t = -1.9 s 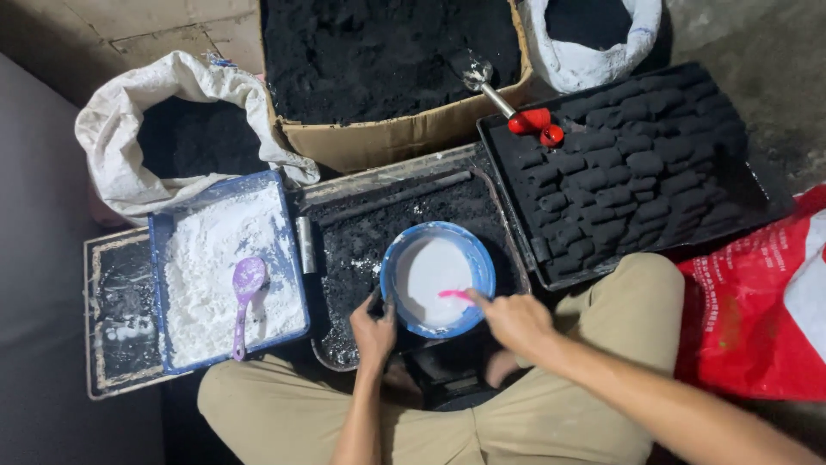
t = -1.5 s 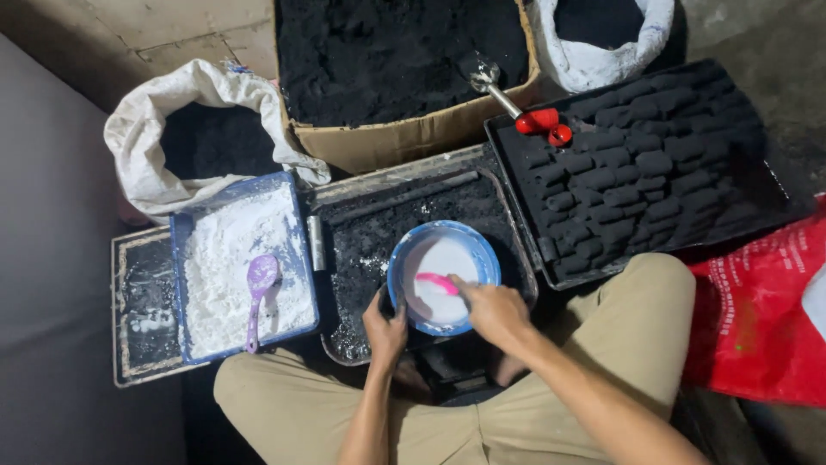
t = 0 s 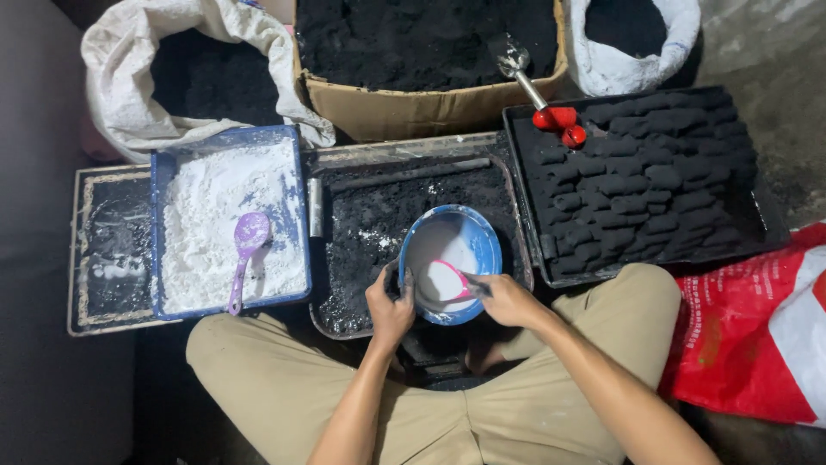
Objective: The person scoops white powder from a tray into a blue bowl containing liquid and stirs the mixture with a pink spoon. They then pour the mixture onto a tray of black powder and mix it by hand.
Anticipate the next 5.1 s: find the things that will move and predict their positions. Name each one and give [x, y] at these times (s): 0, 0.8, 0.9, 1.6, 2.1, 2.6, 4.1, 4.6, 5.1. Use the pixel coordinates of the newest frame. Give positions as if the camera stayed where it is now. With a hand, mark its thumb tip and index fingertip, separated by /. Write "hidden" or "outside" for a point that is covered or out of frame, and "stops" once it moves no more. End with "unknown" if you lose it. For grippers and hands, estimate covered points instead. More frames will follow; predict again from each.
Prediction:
pink plastic spoon: [452, 284] [495, 230] [497, 228] [463, 235] [466, 262] [432, 238] [468, 243] [443, 234] [441, 246]
left hand: [405, 268]/[407, 263] [390, 261]/[394, 262] [391, 260]/[393, 261] [389, 260]/[392, 261] [392, 262]/[393, 256] [391, 261]/[392, 257] [392, 262]/[391, 261] [393, 269]/[389, 257] [392, 262]/[389, 258]
right hand: [475, 295]/[463, 286] [534, 251]/[512, 228] [540, 249]/[519, 225] [502, 245]/[478, 233] [501, 265]/[480, 262] [464, 251]/[446, 242] [502, 266]/[477, 247] [479, 258]/[454, 238] [475, 264]/[450, 247]

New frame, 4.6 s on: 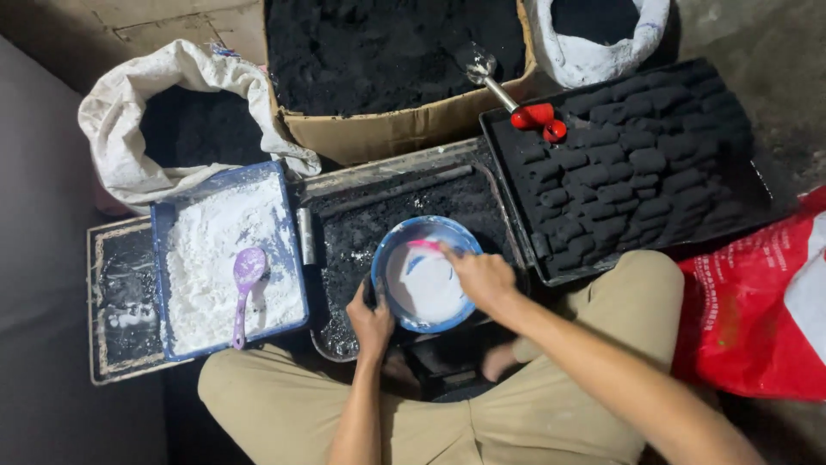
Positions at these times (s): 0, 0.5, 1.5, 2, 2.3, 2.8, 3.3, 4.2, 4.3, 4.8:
pink plastic spoon: [430, 245] [428, 258] [439, 295] [436, 234] [457, 272] [435, 287] [444, 252] [469, 222] [472, 219] [441, 272]
right hand: [467, 265]/[441, 249] [463, 272]/[438, 258] [474, 313]/[445, 293] [465, 243]/[445, 232] [483, 279]/[471, 273] [444, 303]/[439, 294] [468, 280]/[462, 264] [508, 242]/[488, 214] [510, 240]/[491, 212] [467, 292]/[455, 279]

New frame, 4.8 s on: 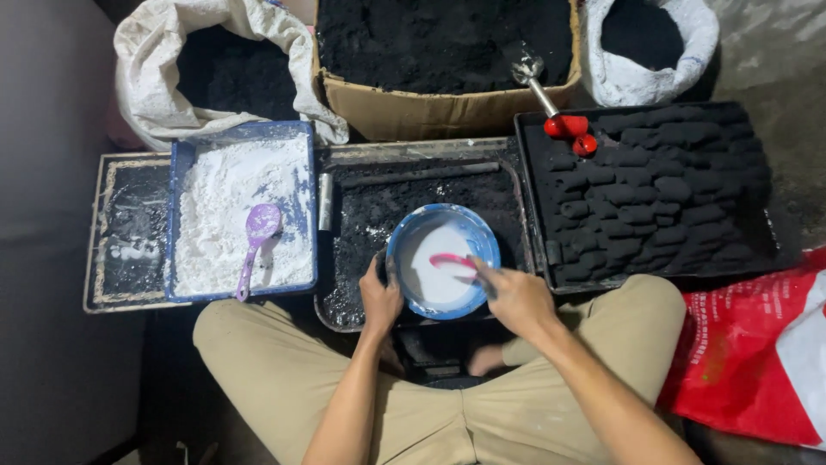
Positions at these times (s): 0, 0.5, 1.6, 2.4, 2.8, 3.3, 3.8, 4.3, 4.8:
pink plastic spoon: [460, 261] [472, 254] [424, 270] [429, 261] [450, 292] [464, 236] [423, 253] [466, 231] [477, 256]
left hand: [386, 257]/[393, 253] [391, 262]/[395, 255] [393, 261]/[394, 251] [391, 261]/[391, 250] [392, 259]/[391, 248] [389, 259]/[389, 250] [395, 261]/[393, 250] [407, 264]/[406, 254] [405, 260]/[407, 252]
right hand: [483, 284]/[472, 270] [504, 265]/[483, 254] [456, 281]/[432, 265] [456, 275]/[448, 270] [484, 373]/[459, 296] [492, 251]/[474, 237] [449, 263]/[432, 250] [486, 235]/[468, 230] [506, 269]/[489, 260]

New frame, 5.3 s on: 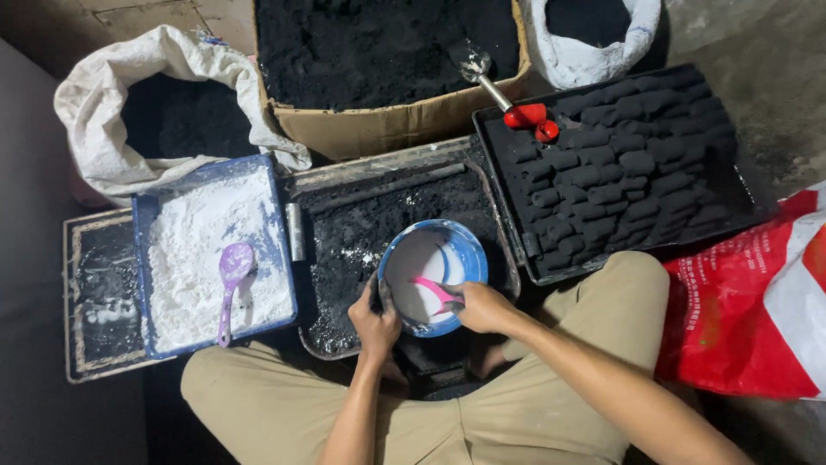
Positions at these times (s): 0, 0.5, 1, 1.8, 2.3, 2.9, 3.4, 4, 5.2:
pink plastic spoon: [440, 293] [428, 290] [439, 265] [453, 241] [451, 240] [427, 240] [402, 294] [435, 297] [450, 277]
right hand: [448, 307]/[443, 294] [440, 307]/[440, 297] [454, 284]/[452, 268] [481, 260]/[467, 235] [494, 257]/[463, 230] [457, 244]/[431, 239] [436, 302]/[404, 288] [476, 378]/[445, 298] [483, 302]/[452, 279]

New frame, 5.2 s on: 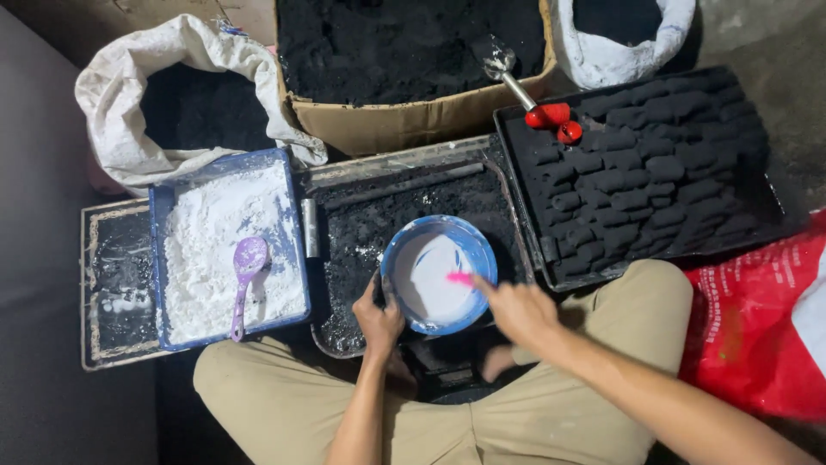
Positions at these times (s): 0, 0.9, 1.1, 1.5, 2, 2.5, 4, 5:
blue plastic bowl: [439, 275] [442, 276] [438, 274] [439, 276] [437, 273] [439, 274] [325, 262] [384, 248]
pink plastic spoon: [465, 279] [433, 304] [428, 258] [453, 315] [449, 243] [414, 269] [486, 248] [453, 279]
left hand: [387, 280]/[384, 268] [388, 277]/[385, 266] [386, 277]/[385, 266] [387, 279]/[384, 265] [386, 279]/[383, 267] [387, 277]/[388, 267] [282, 284]/[272, 287] [337, 270]/[339, 269]
right hand: [498, 306]/[467, 281] [463, 325]/[439, 297] [457, 269]/[438, 258] [493, 379]/[459, 320] [481, 258]/[458, 245] [446, 277]/[422, 264] [498, 270]/[499, 250] [469, 308]/[463, 292]

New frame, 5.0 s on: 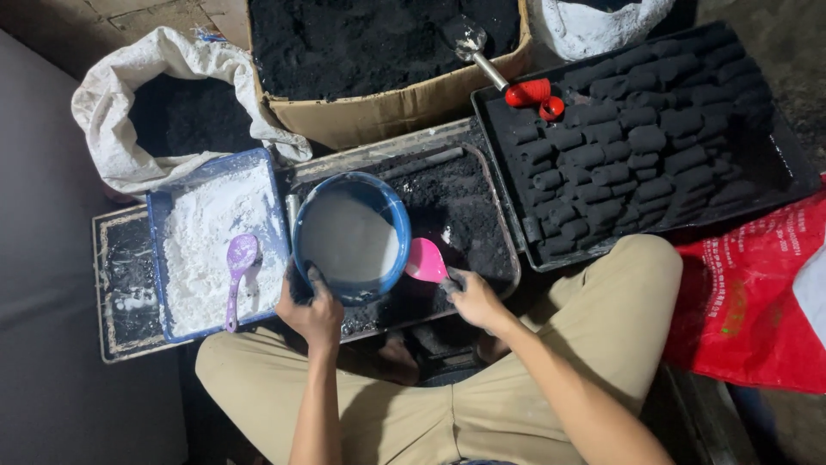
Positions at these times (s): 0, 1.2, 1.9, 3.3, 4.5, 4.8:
blue plastic bowl: [351, 238] [363, 237] [304, 248] [86, 301] [83, 316] [83, 316]
pink plastic spoon: [431, 265] [427, 269] [439, 252] [438, 236] [378, 250] [382, 266]
left hand: [306, 262]/[307, 261] [321, 272]/[314, 256] [274, 281]/[257, 281] [78, 349]/[60, 344] [349, 306]/[344, 303] [386, 285]/[392, 289]
right hand: [447, 293]/[443, 277] [445, 297]/[438, 283] [448, 274]/[453, 264] [455, 260]/[451, 229] [386, 273]/[388, 272] [393, 292]/[400, 286]

